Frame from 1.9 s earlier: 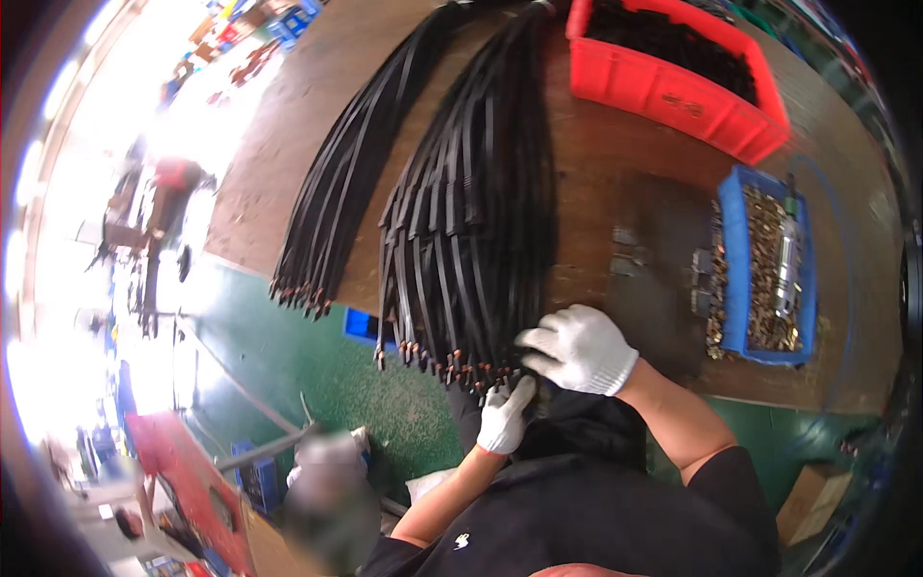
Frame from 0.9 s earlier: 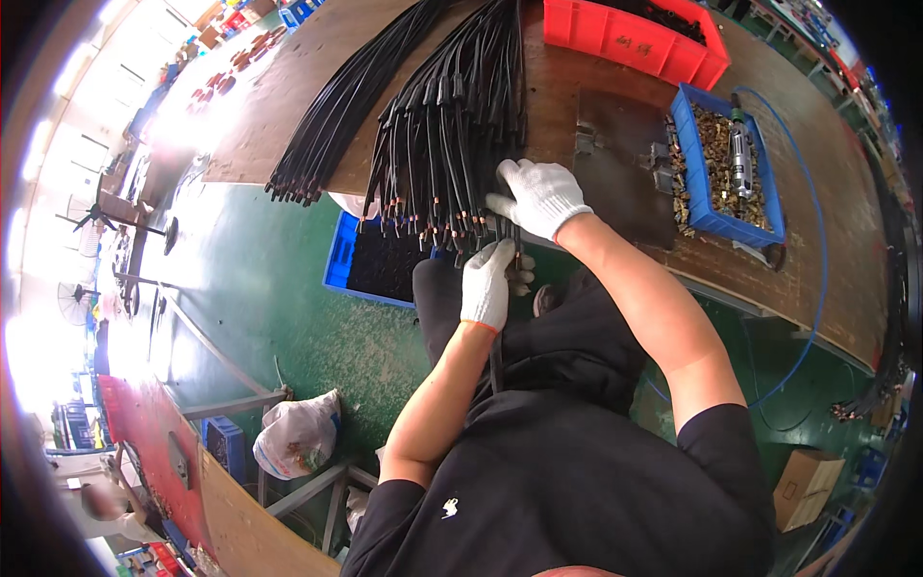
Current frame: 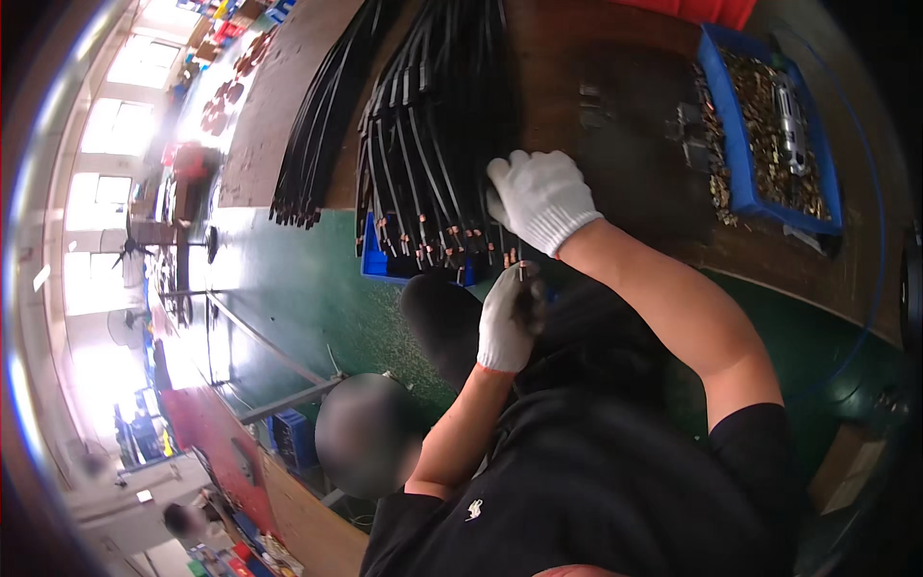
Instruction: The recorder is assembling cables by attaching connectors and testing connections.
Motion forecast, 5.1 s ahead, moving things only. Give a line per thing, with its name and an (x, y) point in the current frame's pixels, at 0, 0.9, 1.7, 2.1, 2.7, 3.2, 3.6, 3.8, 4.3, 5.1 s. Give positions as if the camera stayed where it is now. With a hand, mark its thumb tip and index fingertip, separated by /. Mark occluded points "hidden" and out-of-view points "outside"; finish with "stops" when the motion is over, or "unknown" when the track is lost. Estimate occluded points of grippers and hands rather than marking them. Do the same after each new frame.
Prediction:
bundle of black branched cables with copper tips: (437, 123) (427, 115) (432, 128) (428, 132) (437, 137) (428, 139) (426, 136) (424, 136) (424, 129) (434, 133)
left hand: (518, 273)/(535, 275) (507, 243)/(521, 246) (495, 281)/(509, 282) (490, 251)/(507, 255) (502, 254)/(513, 268) (388, 273)/(398, 272) (447, 263)/(449, 251) (462, 252)/(465, 244) (497, 221)/(523, 232) (468, 296)/(484, 282)
right hand: (499, 198)/(514, 178) (514, 195)/(497, 181) (516, 203)/(504, 192) (520, 204)/(495, 194) (517, 218)/(504, 201) (513, 209)/(495, 204) (448, 178)/(496, 178) (447, 195)/(506, 180) (457, 188)/(503, 191) (467, 179)/(498, 166)

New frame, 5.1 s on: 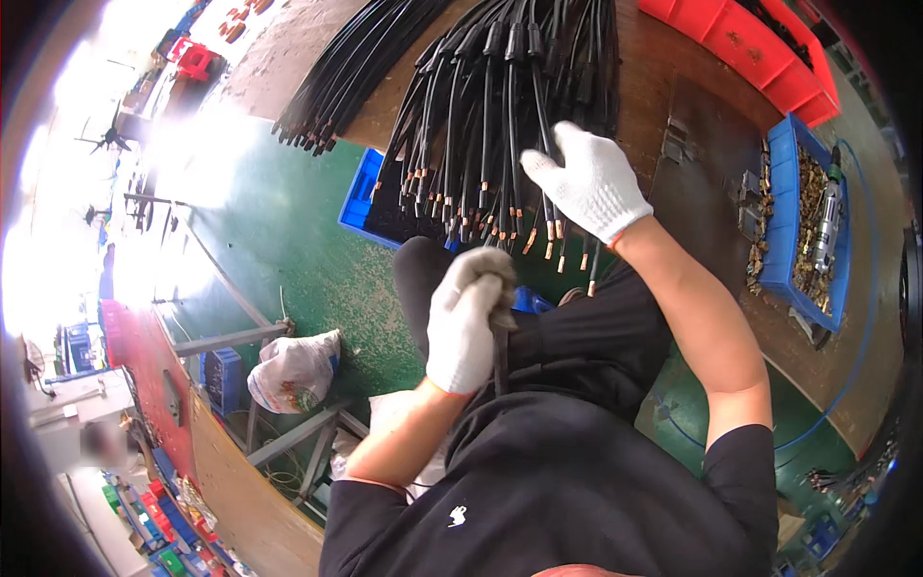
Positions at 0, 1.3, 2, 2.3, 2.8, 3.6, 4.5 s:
left hand: (497, 281)/(516, 271) (539, 186)/(558, 205) (573, 225)/(593, 250) (608, 314)/(615, 349) (526, 183)/(555, 224) (418, 243)/(414, 231) (531, 244)/(544, 269)
right hand: (531, 154)/(562, 152) (522, 158)/(550, 176) (515, 157)/(553, 178) (519, 154)/(560, 182) (504, 147)/(533, 190) (534, 199)/(533, 189) (548, 223)/(541, 206)

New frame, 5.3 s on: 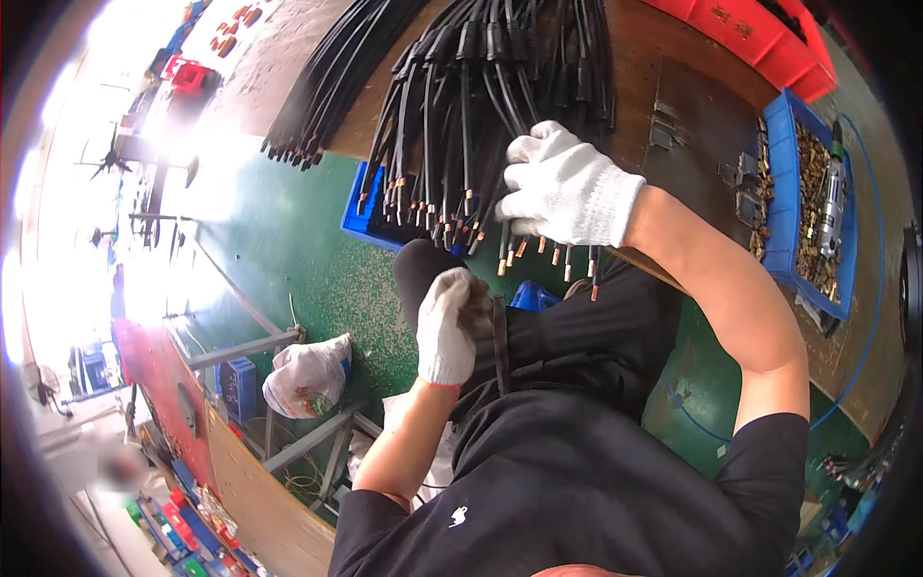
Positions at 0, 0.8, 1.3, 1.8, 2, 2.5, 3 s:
left hand: (463, 280)/(478, 283) (499, 291)/(511, 322) (494, 215)/(519, 232) (512, 263)/(522, 300) (485, 277)/(498, 292) (492, 234)/(507, 265) (352, 234)/(362, 234)
right hand: (523, 231)/(525, 215) (526, 228)/(520, 214) (517, 207)/(495, 191) (520, 222)/(506, 198) (511, 222)/(496, 198) (520, 229)/(511, 214) (527, 225)/(509, 211)

